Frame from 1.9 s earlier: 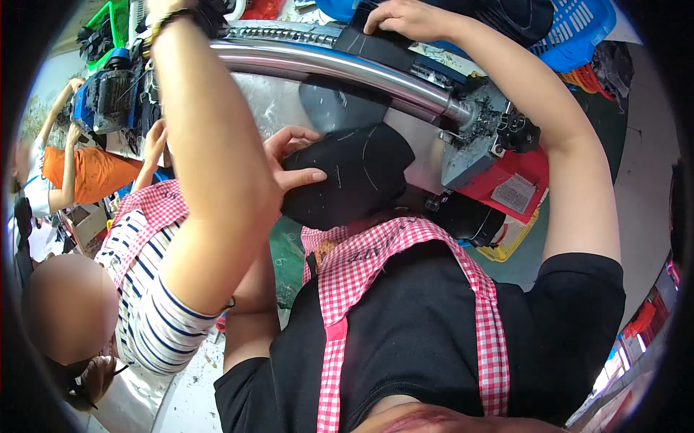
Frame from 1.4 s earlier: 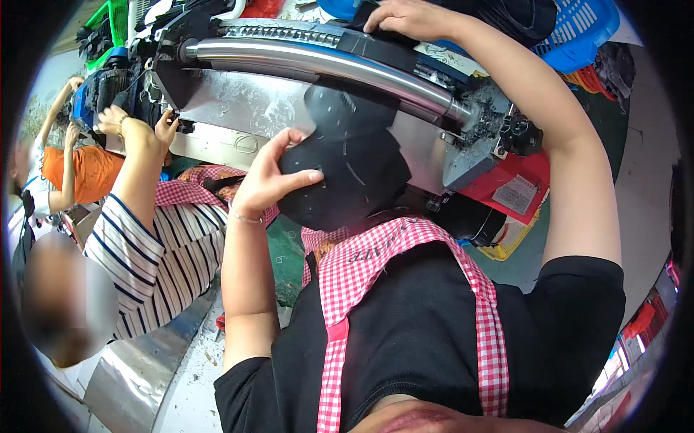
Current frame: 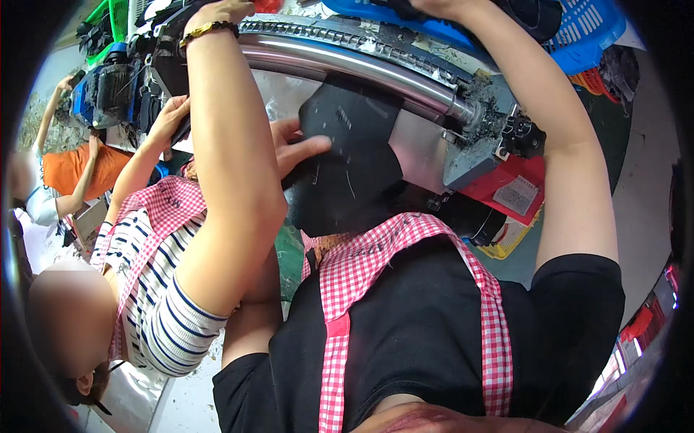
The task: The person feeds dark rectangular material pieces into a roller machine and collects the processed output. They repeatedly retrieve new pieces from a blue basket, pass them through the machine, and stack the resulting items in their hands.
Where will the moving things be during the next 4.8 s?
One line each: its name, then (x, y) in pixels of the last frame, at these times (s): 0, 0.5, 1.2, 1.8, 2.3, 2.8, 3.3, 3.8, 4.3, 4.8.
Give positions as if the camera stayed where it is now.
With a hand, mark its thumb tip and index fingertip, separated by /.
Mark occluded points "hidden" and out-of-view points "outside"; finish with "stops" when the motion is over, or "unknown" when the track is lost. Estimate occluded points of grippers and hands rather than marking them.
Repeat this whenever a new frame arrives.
stack of black fabric pieces: hidden hidden (353, 187) (353, 187) (356, 186) (352, 187) (368, 213) (341, 198) (335, 179) hidden
left hand: (324, 146)/(322, 141) (331, 140)/(333, 135) (288, 136)/(285, 132) (337, 190)/(334, 182) (356, 199)/(340, 167) (355, 210)/(351, 199) (343, 189)/(335, 171) (328, 163)/(327, 157) (317, 169)/(320, 157) (322, 159)/(309, 146)
right hand: outside outside (393, 13)/(366, 13) outside outside (555, 37)/outside (411, 181)/(406, 124) (385, 44)/(385, 31) (389, 30)/(399, 37) (397, 15)/(392, 20)

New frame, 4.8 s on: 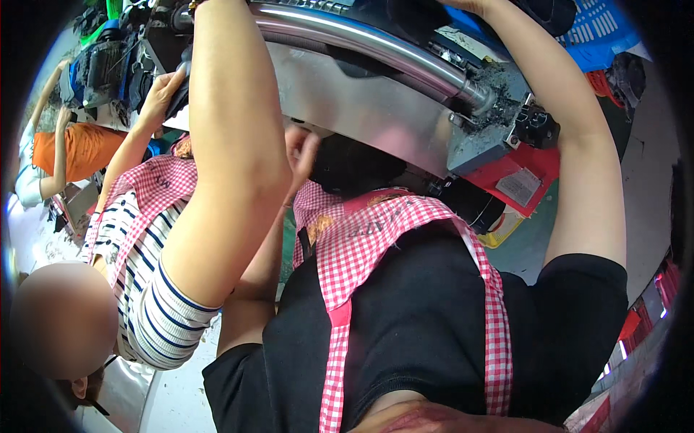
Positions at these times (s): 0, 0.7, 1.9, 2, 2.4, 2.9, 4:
stack of black fabric pieces: (356, 165) (360, 182) (366, 162) (362, 160) (372, 152) (368, 232) (357, 168)
left hand: (318, 140)/(305, 126) (322, 188)/(320, 177) (358, 171)/(330, 143) (356, 169)/(324, 141) (368, 164)/(343, 144) (369, 258)/(374, 256) (350, 163)/(346, 139)
right hand: outside outside (561, 32)/outside (574, 148)/(594, 137) (382, 185)/(383, 170) (393, 217)/(378, 211) (402, 175)/(406, 165)

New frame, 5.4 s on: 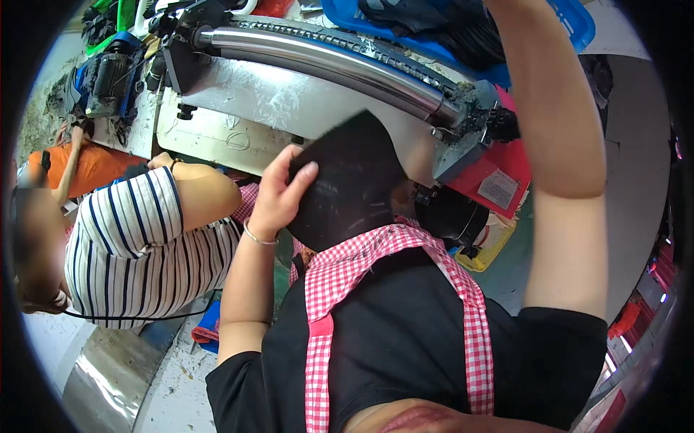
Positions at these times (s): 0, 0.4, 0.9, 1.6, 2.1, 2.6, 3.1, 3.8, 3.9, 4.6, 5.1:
stack of black fabric pieces: (345, 182) (337, 168) (330, 164) hidden hidden hidden hidden hidden hidden hidden hidden
stack of black fabric pieces: hidden hidden hidden (343, 179) (352, 187) (353, 196) (352, 156) (330, 168) (337, 156) (335, 133) (327, 154)
black fabric piece with white marks: hidden hidden hidden hidden hidden hidden hidden (385, 32) (375, 21) hidden hidden
left hand: (316, 169)/(316, 163) (311, 136)/(307, 128) (309, 152)/(308, 143) (288, 96)/(280, 105) (337, 200)/(328, 164) (344, 212)/(349, 191) (324, 169)/(318, 141) (315, 136)/(320, 130) (318, 122)/(318, 128) (313, 136)/(309, 120) (310, 135)/(313, 132)
right hand: outside (384, 50)/(375, 44) (392, 43)/(390, 42) outside outside outside (377, 135)/(372, 76) (420, 7)/(402, 8) (406, 3)/outside (376, 43)/(373, 44) (399, 18)/(376, 1)

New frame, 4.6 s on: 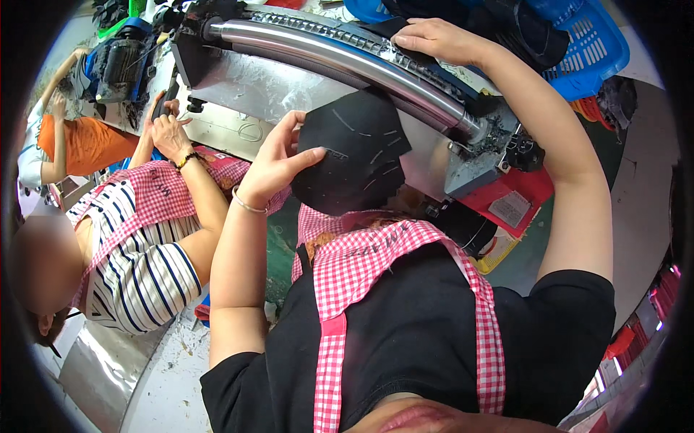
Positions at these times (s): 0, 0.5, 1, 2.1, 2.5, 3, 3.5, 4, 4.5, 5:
stack of black fabric pieces: (347, 154) (337, 174) (340, 172) (347, 180) hidden hidden hidden hidden hidden hidden
black fabric piece with white marks: hidden (347, 150) (398, 30) hidden hidden hidden hidden hidden hidden hidden
stack of black fabric pieces: hidden hidden hidden hidden (357, 187) (361, 192) (359, 216) (361, 210) (375, 215) (367, 231)
left hand: (325, 144)/(322, 124) (322, 142)/(326, 136) (322, 144)/(323, 142) (327, 157)/(329, 153) (312, 125)/(302, 139) (345, 189)/(337, 158) (321, 206)/(328, 193) (326, 184)/(329, 187) (325, 194)/(319, 149) (339, 193)/(337, 148)
right hand: (400, 41)/(398, 40) (428, 15)/outside (425, 3)/outside (421, 25)/(409, 21) outside outside (506, 26)/outside (459, 75)/(451, 32) (409, 166)/(391, 133) (380, 168)/(376, 156)

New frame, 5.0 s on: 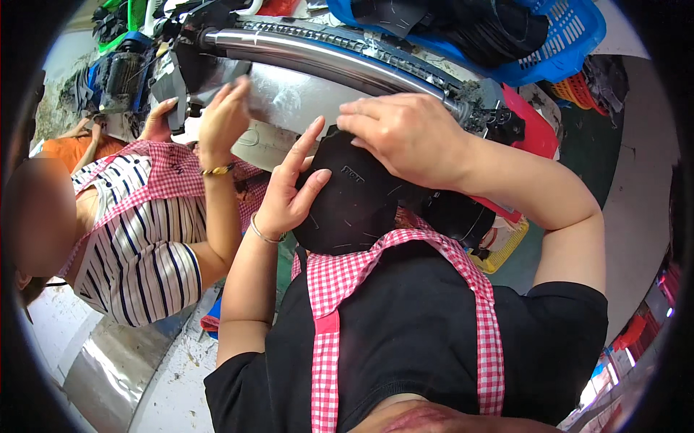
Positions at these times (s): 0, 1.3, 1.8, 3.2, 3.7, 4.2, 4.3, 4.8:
stack of black fabric pieces: (349, 195) (339, 178) (346, 154) (324, 162) (326, 158) hidden hidden hidden
black fabric piece with white marks: hidden (393, 59) (374, 16) hidden hidden hidden hidden hidden
black fabric piece with white marks: hidden hidden hidden (335, 149) (386, 33) hidden hidden hidden
black fabric piece with white marks: hidden hidden hidden hidden (341, 147) (388, 26) (393, 13) hidden
black fabric piece with white marks: hidden hidden hidden hidden hidden (346, 132) (352, 112) (397, 0)
left hand: (327, 172)/(324, 131) (312, 152)/(311, 136) (319, 121)/(314, 132) (305, 143)/(305, 138) (316, 131)/(313, 136) (335, 118)/(324, 122) (329, 104)/(315, 107) (326, 174)/(325, 166)
right hand: (361, 139)/(357, 129) (409, 43)/(408, 34) (400, 18)/(396, 15) (400, 22)/(394, 13) (403, 10)/outside outside outside outside

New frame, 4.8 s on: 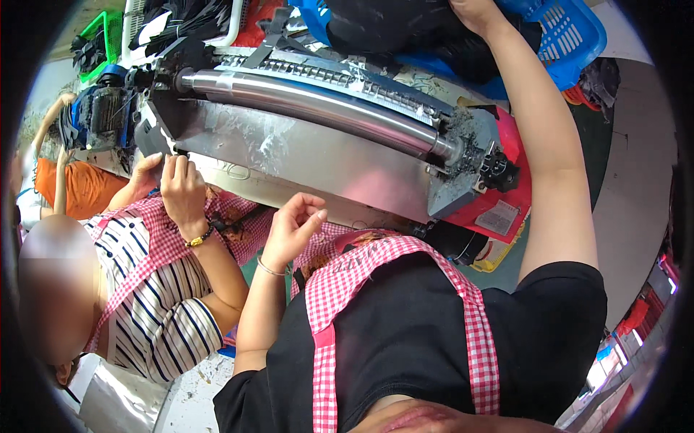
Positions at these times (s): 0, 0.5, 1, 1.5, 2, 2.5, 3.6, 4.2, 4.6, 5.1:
black fabric piece with white marks: (385, 24) (371, 41) (391, 5) hidden hidden hidden hidden hidden hidden hidden
tied bundle of black pieces: (453, 240) (453, 240) (453, 240) (453, 240) (453, 240) (447, 237) (437, 205) hidden hidden hidden
small bundle of black pieces: hidden hidden hidden hidden hidden (457, 240) (457, 240) (457, 240) (457, 240) (450, 227)
left hand: (323, 214)/(320, 205) (321, 213)/(318, 205) (324, 217)/(319, 208) (327, 225)/(322, 216) (405, 232)/(399, 216) (440, 247)/(439, 208) (378, 255)/(375, 245) (415, 214)/(418, 206) (434, 186)/(432, 175) (434, 224)/(432, 221)
right hand: outside (386, 29)/(398, 12) (416, 5)/outside (412, 41)/(398, 34) (490, 259)/(495, 254) (462, 254)/(462, 245) (399, 288)/(400, 282) (440, 234)/(441, 230) (429, 216)/(436, 213) (442, 236)/(449, 232)

